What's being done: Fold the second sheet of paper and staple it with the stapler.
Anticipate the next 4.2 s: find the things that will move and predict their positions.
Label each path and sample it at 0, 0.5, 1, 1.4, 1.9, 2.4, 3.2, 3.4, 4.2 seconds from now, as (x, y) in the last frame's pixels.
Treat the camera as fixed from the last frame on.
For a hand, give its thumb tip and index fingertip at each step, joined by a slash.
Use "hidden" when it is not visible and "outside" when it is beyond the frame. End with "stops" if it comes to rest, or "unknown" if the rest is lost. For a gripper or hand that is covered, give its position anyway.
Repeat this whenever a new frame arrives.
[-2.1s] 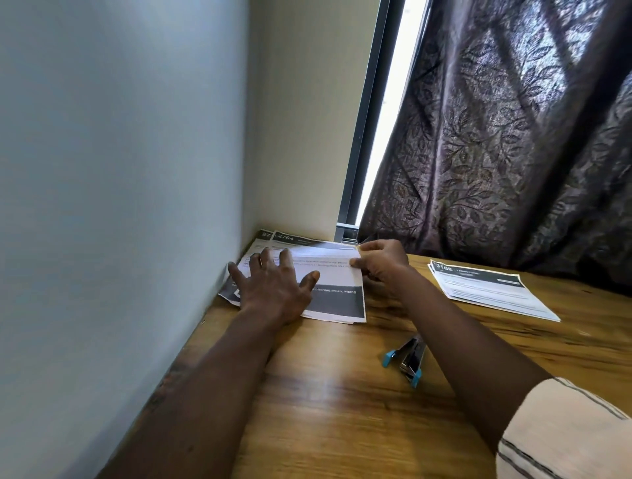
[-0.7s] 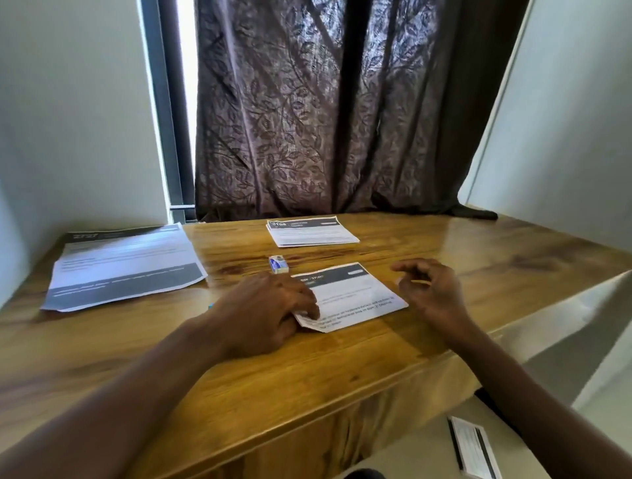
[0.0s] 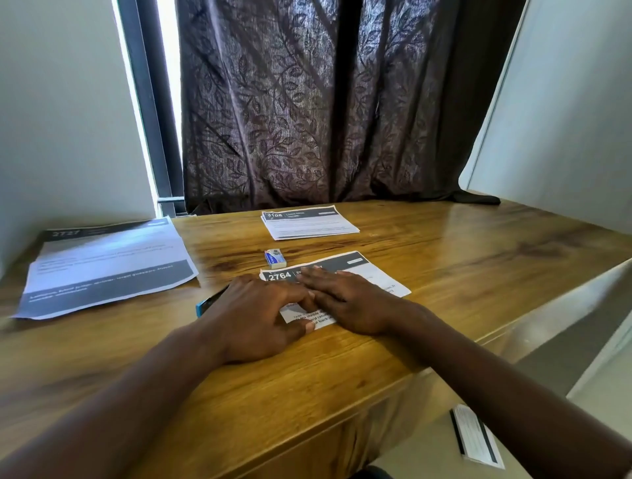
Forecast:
printed paper sheet numbered 2764: (334, 275) (324, 290) (330, 289) (335, 289) (323, 281) (330, 291) (323, 291) stops
metal stapler with blue tips: (209, 302) (209, 302) (209, 302) (209, 302) (209, 302) (209, 302) (209, 302) (209, 302) (233, 292)
left hand: (315, 319)/(316, 301) (317, 319)/(319, 298) (317, 318)/(317, 299) (319, 319)/(320, 299) (382, 320)/(368, 282) (362, 350)/(335, 297) (342, 313)/(311, 268) (339, 310)/(311, 268) (263, 283)/(225, 277)
right hand: (308, 293)/(296, 274) (340, 270)/(345, 255) (384, 295)/(381, 280) (393, 274)/(385, 262) (338, 265)/(332, 255) (342, 262)/(333, 252) (341, 264)/(332, 250) (307, 260)/(303, 240) (297, 246)/(307, 254)

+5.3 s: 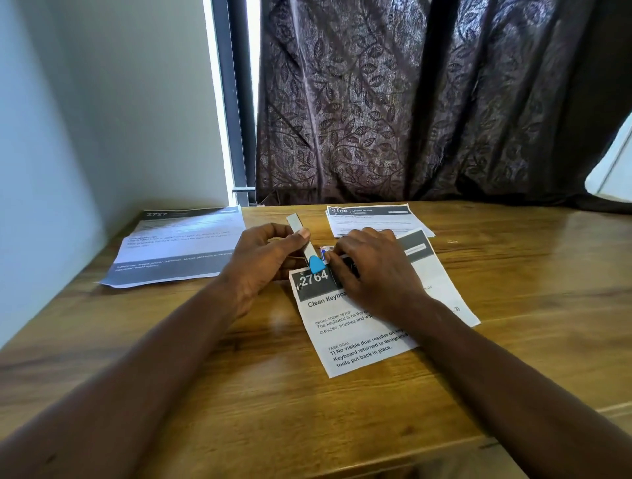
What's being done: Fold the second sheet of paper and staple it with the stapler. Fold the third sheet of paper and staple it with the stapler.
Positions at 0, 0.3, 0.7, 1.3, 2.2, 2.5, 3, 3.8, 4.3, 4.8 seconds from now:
printed paper sheet numbered 2764: (365, 314) (363, 318) (360, 318) (356, 320) (360, 294) (367, 244) (374, 184) (381, 217) (365, 219) (365, 219)
metal stapler with blue tips: (306, 245) (310, 250) (312, 251) (314, 251) (280, 274) (274, 274) stops
left hand: (308, 231)/(303, 239) (314, 236)/(308, 246) (317, 238)/(313, 244) (319, 236)/(315, 246) (308, 215)/(295, 249) (311, 234)/(316, 232) (330, 181)/(326, 183) (345, 210)/(324, 217) (289, 225)/(272, 207) (182, 251)/(160, 236)
right hand: (327, 253)/(337, 258) (325, 254)/(335, 262) (318, 259)/(329, 268) (321, 255)/(331, 280) (338, 240)/(348, 245) (390, 202)/(406, 178) (401, 248)/(431, 240) (398, 248)/(430, 239) (395, 248)/(414, 243) (302, 245)/(304, 224)

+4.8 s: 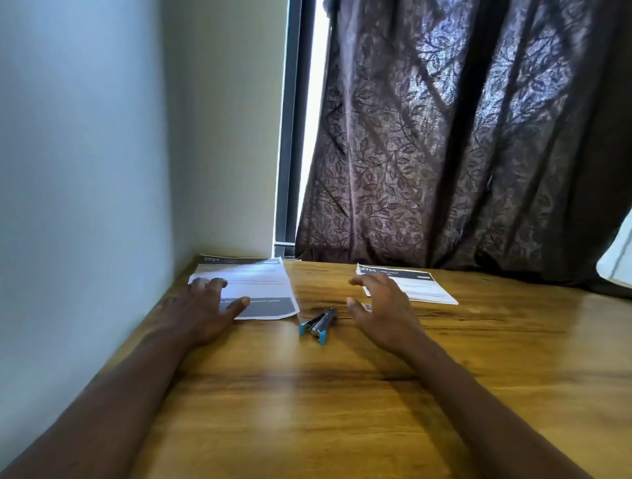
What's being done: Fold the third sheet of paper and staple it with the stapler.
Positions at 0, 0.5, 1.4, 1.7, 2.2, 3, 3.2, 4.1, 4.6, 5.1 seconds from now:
printed paper sheet numbered 2727: (247, 286) (239, 288) (290, 246) (370, 277) (419, 364) (417, 376) (371, 345) (411, 363) (419, 364) (403, 361)
left hand: (246, 295)/(225, 281) (240, 300)/(216, 281) (246, 258)/(236, 219) (311, 294)/(316, 285) (368, 382)/(378, 373) (421, 356)/(424, 352) (438, 357)/(444, 346) (404, 369)/(380, 327) (404, 373)/(378, 327) (410, 376)/(378, 327)
right hand: (347, 301)/(349, 282) (272, 276)/(286, 271) (359, 257)/(359, 250) (460, 299)/(450, 294) (464, 353)/(458, 344) (423, 346)/(416, 328) (426, 356)/(419, 333) (431, 364)/(419, 342) (479, 390)/(475, 355) (418, 350)/(414, 323)

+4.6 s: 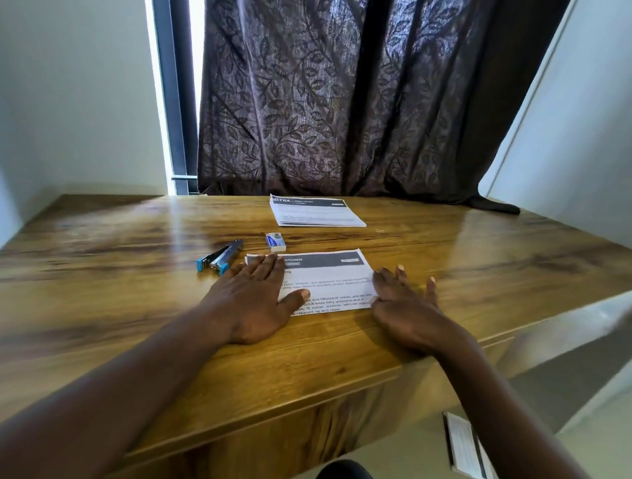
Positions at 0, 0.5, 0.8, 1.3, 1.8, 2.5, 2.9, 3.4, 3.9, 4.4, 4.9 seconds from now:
printed paper sheet numbered 2727: (321, 281) (306, 281) (298, 283) (296, 286) (300, 292) (297, 298) (295, 297) (301, 300) (296, 305) (295, 303) (296, 297)
metal stapler with blue tips: (220, 257) (220, 257) (220, 257) (220, 257) (228, 247) (224, 219) (240, 230) (238, 231) (243, 234) (240, 236) (226, 225)
left hand: (307, 292)/(285, 253) (312, 294)/(285, 253) (302, 302)/(285, 255) (279, 312)/(281, 265) (245, 248)/(235, 220) (228, 214)/(233, 218) (244, 227)/(249, 234) (245, 225)/(249, 235) (249, 230)/(251, 239) (247, 233)/(251, 239) (233, 216)/(237, 225)
right hand: (374, 296)/(374, 267) (321, 269)/(320, 245) (313, 271)/(313, 250) (294, 249)/(296, 244) (283, 254)/(295, 251) (267, 253)/(272, 254) (265, 252)/(268, 244) (261, 246)/(269, 246) (255, 252)/(268, 259) (264, 247)/(269, 253) (267, 244)/(273, 253)

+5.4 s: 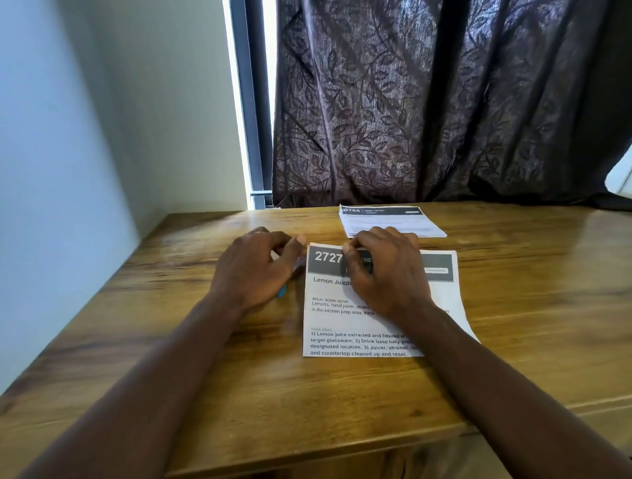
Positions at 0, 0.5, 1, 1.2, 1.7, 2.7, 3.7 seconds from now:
printed paper sheet numbered 2727: (367, 308) (356, 236) (389, 191) (388, 210) (387, 221) stops
metal stapler with blue tips: (281, 286) (278, 281) hidden hidden hidden (290, 262) hidden
small blue and white staple box: (341, 253) (341, 253) (341, 253) (341, 253) (341, 253) (344, 256) (452, 257)
left hand: (304, 235)/(297, 245) (303, 224)/(307, 223) (357, 187)/(350, 187) (361, 202)/(347, 200) (357, 215)/(337, 219) (308, 266)/(294, 246) (431, 252)/(406, 242)
right hand: (348, 244)/(354, 255) (426, 205)/(448, 188) (410, 254)/(426, 253) (411, 253)/(425, 253) (408, 253)/(425, 252) (346, 246)/(364, 249) (451, 256)/(462, 253)

